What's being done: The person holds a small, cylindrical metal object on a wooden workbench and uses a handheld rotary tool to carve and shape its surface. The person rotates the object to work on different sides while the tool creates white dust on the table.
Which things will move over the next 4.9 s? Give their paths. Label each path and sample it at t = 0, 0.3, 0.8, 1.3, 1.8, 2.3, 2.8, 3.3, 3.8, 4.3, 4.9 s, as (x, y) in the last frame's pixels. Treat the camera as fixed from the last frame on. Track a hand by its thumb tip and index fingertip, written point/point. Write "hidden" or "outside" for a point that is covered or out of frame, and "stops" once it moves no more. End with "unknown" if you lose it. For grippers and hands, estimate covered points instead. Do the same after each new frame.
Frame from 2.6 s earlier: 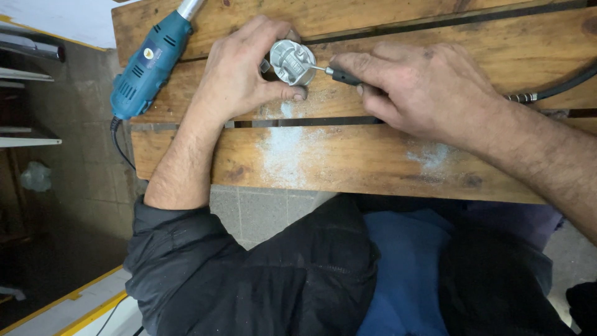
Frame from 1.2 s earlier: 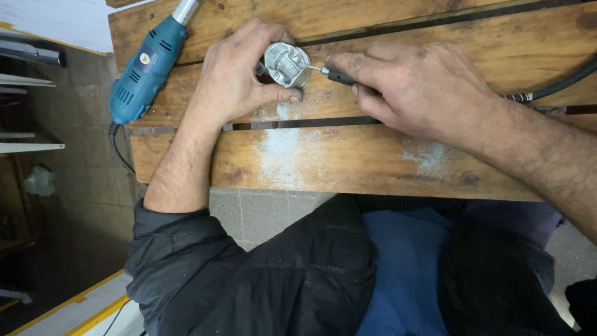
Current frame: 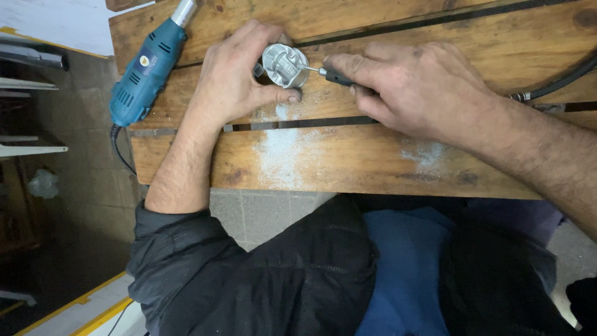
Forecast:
black rotary tool handpiece with flexible shaft: (341, 79) (342, 79) (341, 81) (345, 66) (343, 84) stops
left hand: (298, 104)/(283, 39) (299, 104)/(283, 41) (299, 103)/(281, 36) (295, 104)/(284, 45) (282, 96)/(287, 40) (282, 95)/(286, 33) (283, 94)/(285, 33) (285, 96)/(287, 34) (287, 96)/(287, 33) (288, 92)/(288, 36) (291, 90)/(284, 35)
right hand: (359, 98)/(330, 58) (359, 97)/(332, 57) (360, 98)/(332, 61) (364, 83)/(338, 43) (361, 102)/(334, 65) (362, 104)/(334, 66) (361, 106)/(335, 68) (364, 102)/(335, 71) (363, 102)/(336, 71) (362, 102)/(336, 65) (357, 98)/(333, 59)

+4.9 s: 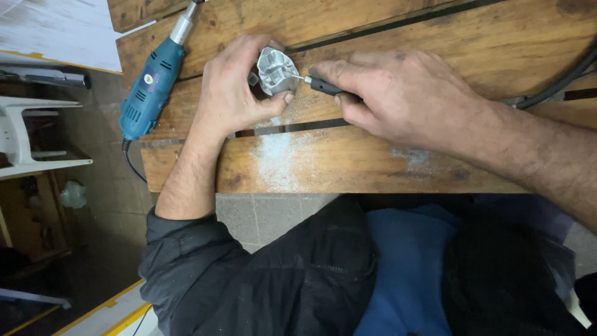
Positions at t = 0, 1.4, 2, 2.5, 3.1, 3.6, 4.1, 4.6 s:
silver metal piston: (277, 72) (284, 61) (284, 61) (284, 64) (287, 67) stops
black rotary tool handpiece with flexible shaft: (327, 88) (333, 77) (335, 77) (336, 80) (339, 74) (340, 73) (342, 74) (343, 77)
left hand: (284, 96)/(274, 43) (304, 85)/(268, 51) (307, 86)/(262, 56) (307, 90)/(262, 55) (306, 86)/(280, 43) stops
right hand: (346, 100)/(320, 64) (355, 96)/(324, 63) (356, 96)/(326, 62) (356, 98)/(326, 63) (357, 93)/(332, 59) (360, 92)/(327, 56) (363, 92)/(337, 59) (364, 94)/(336, 61)

